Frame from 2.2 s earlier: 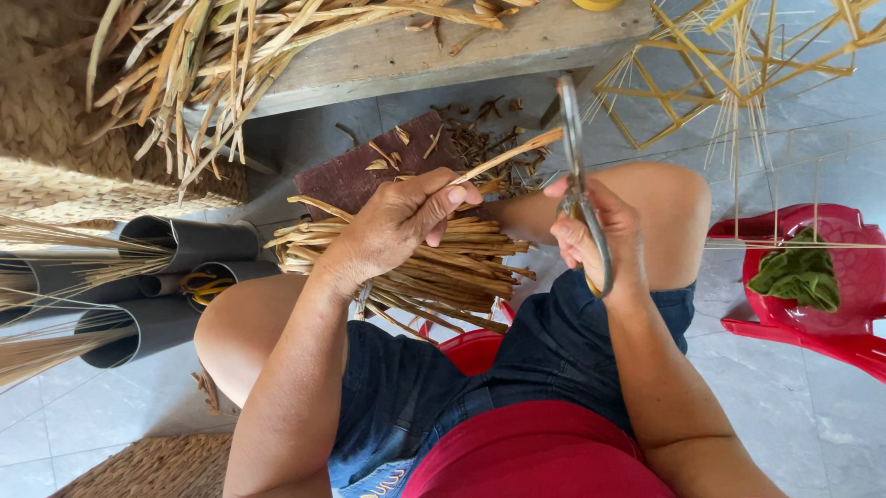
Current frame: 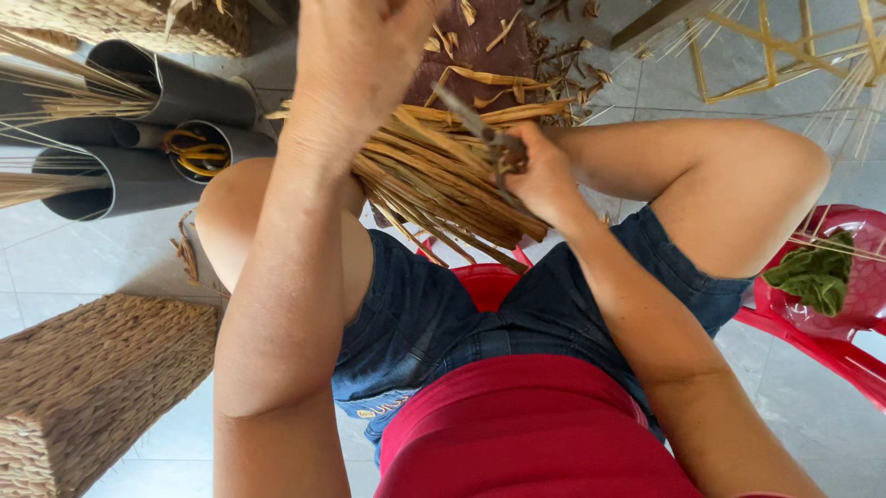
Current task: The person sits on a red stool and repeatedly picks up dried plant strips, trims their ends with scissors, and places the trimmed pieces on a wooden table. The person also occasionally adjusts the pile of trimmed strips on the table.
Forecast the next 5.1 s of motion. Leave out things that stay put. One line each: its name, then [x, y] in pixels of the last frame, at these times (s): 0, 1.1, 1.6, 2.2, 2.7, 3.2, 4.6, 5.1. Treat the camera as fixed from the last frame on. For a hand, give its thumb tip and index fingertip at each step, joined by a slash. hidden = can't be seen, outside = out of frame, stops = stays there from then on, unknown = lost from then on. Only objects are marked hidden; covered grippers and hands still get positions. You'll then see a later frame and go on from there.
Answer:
metal scissors: [496, 140] [631, 153] [616, 143] [672, 135] [832, 239] [559, 247] [515, 119] [515, 107]
dried plant strip: hidden [610, 80] [621, 103] [610, 156] [563, 160] outside outside hidden
left hand: [443, 6]/[418, 3] [609, 105]/[620, 75] [622, 120]/[624, 98] [651, 163]/[666, 133] outside outside outside outside
right hand: [490, 174]/[504, 141] [574, 195]/[617, 108] [561, 183]/[602, 121] [589, 161]/[626, 127] [684, 263]/[717, 216] [533, 269]/[541, 219] [510, 159]/[522, 111] unknown

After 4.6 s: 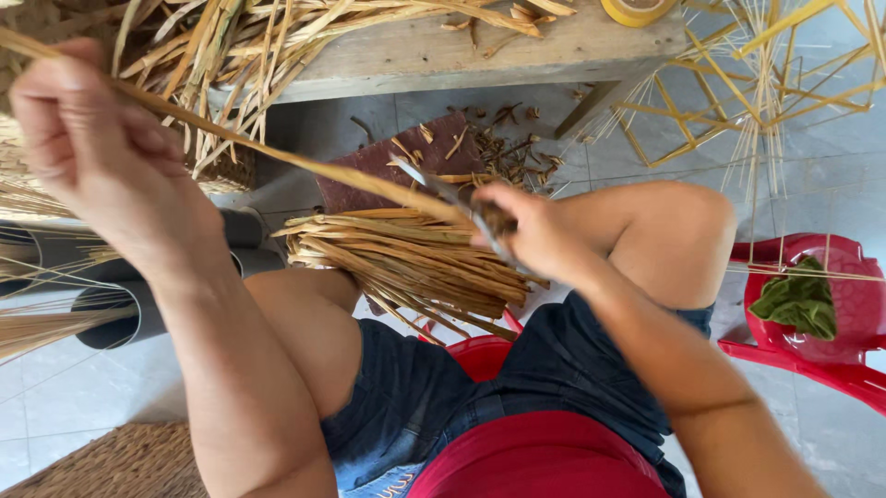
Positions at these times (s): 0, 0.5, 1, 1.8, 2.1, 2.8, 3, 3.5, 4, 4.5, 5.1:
metal scissors: [468, 208] [471, 198] [474, 191] [664, 143] [650, 147] [591, 218] [588, 216] [600, 214] [630, 189] [629, 193] [543, 207]
dried plant strip: hidden hidden hidden [508, 146] [538, 194] [518, 150] [524, 150] [534, 177] [536, 215] [551, 201] [521, 198]
left hand: [81, 86]/[97, 79] [96, 73]/[118, 70] [356, 98]/[363, 113] [509, 171]/[515, 155] [535, 207]/[540, 201] [516, 160]/[514, 155] [522, 168]/[519, 160] [538, 187]/[533, 174] [546, 203]/[551, 191] [547, 213]/[549, 199] [522, 178]/[524, 169]

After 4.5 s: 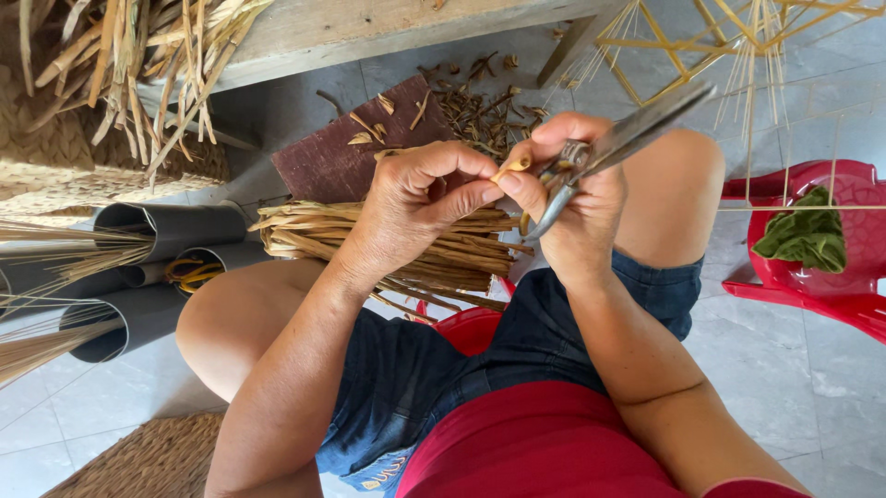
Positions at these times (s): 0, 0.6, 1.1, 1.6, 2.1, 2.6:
metal scissors: [581, 162] [499, 183] [501, 188] [549, 174] [586, 246] [506, 246]
dried plant strip: [498, 180] [466, 180] [471, 179] [492, 185] [406, 168] [341, 73]
left hand: [495, 193]/[496, 177] [463, 157]/[466, 147] [472, 160]/[472, 153] [486, 181]/[493, 167] [329, 62]/[360, 39] [345, 75]/[370, 59]
right hand: [501, 175]/[547, 139] [460, 244]/[494, 160] [465, 225]/[494, 173] [499, 184]/[516, 154] [532, 281]/[538, 256] [491, 287]/[494, 229]

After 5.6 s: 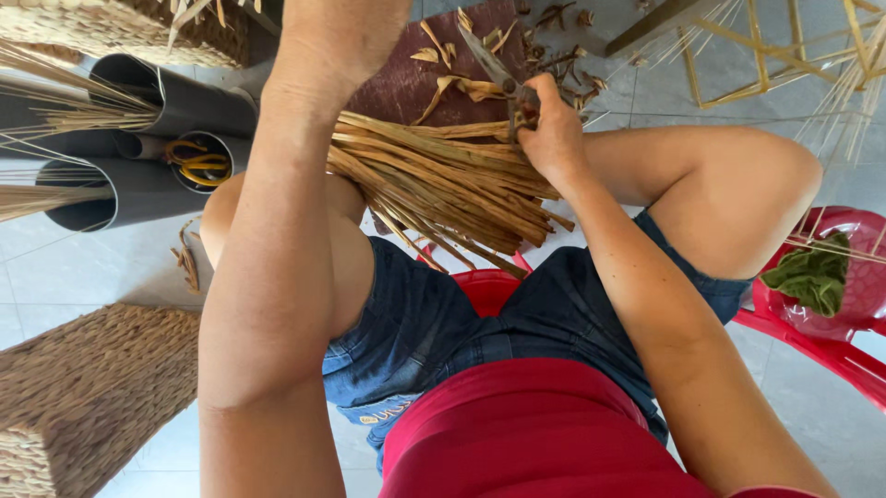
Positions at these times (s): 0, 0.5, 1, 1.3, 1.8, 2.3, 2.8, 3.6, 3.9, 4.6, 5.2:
metal scissors: [511, 90] [485, 131] [613, 70] [885, 66] [776, 99] [693, 124] [626, 148] [623, 153] [623, 154] [642, 156] [746, 164]
dried plant strip: hidden hidden [490, 113] [581, 63] [623, 111] [605, 80] [624, 100] [626, 108] [629, 109] [632, 125] [625, 143]
right hand: [516, 124]/[523, 90] [495, 154]/[501, 124] [584, 133]/[609, 93] [781, 82]/[819, 60] [652, 106]/[723, 71] [630, 165]/[670, 66] [556, 203]/[604, 120] [579, 171]/[584, 155] [577, 171]/[578, 159] [594, 181]/[604, 147] [650, 171]/[694, 131]

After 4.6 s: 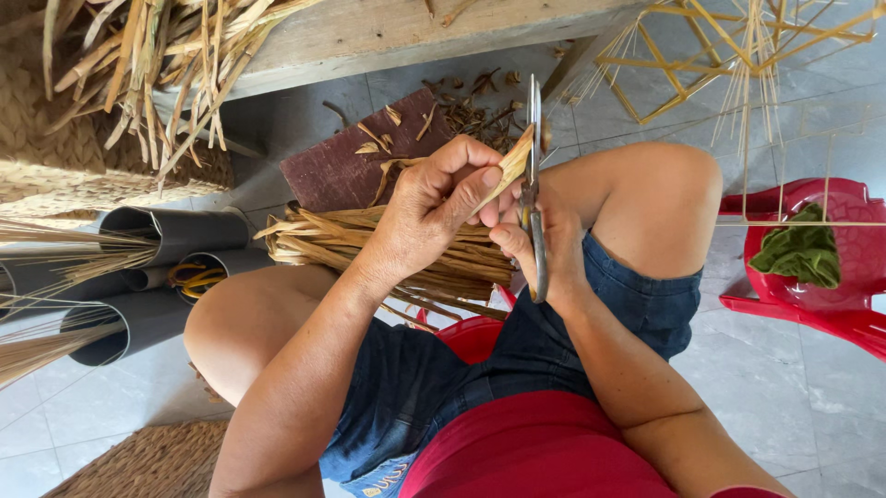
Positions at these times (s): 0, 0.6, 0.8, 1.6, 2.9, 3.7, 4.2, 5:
metal scissors: [532, 198] [598, 190] [620, 183] [546, 258] [564, 192] [512, 220] [518, 212] [522, 194]
dried plant strip: [498, 181] [498, 196] [511, 193] [343, 187] [460, 149] [447, 155] [459, 152] [421, 143]
left hand: [496, 174]/[506, 176] [504, 182]/[510, 174] [511, 196]/[495, 185] [172, 37]/[210, 2] [473, 163]/[484, 122] [461, 161]/[466, 142] [462, 161]/[473, 152] [421, 137]/[447, 141]
right hand: [495, 228]/[504, 197] [525, 212]/[553, 172] [549, 177]/[582, 150] [528, 291]/[511, 261] [534, 223]/[532, 187] [526, 262]/[472, 217] [512, 245]/[486, 227] [509, 216]/[486, 200]

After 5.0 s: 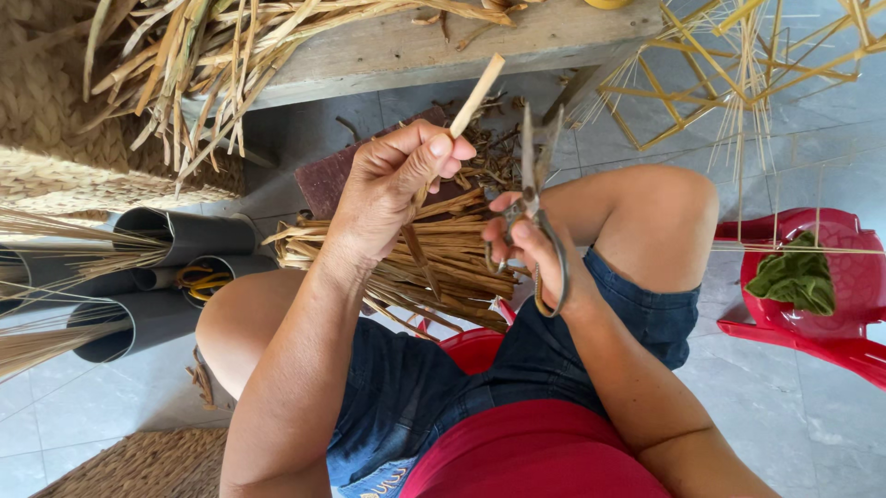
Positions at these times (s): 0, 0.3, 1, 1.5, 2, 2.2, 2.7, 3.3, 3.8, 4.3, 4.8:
metal scissors: [530, 203] [453, 237] [439, 203] [431, 183] [492, 130] [512, 135] [523, 162] [637, 125] [651, 156] [533, 190] [531, 195]
dried plant strip: hidden hidden hidden hidden hidden hidden [430, 175] [522, 167] [538, 185] [507, 169] [512, 163]
left hand: [441, 143]/[464, 149] [398, 122]/[426, 130] [10, 101]/[34, 104] unknown
right hand: [518, 222]/[495, 209] [422, 274]/[431, 237] unknown

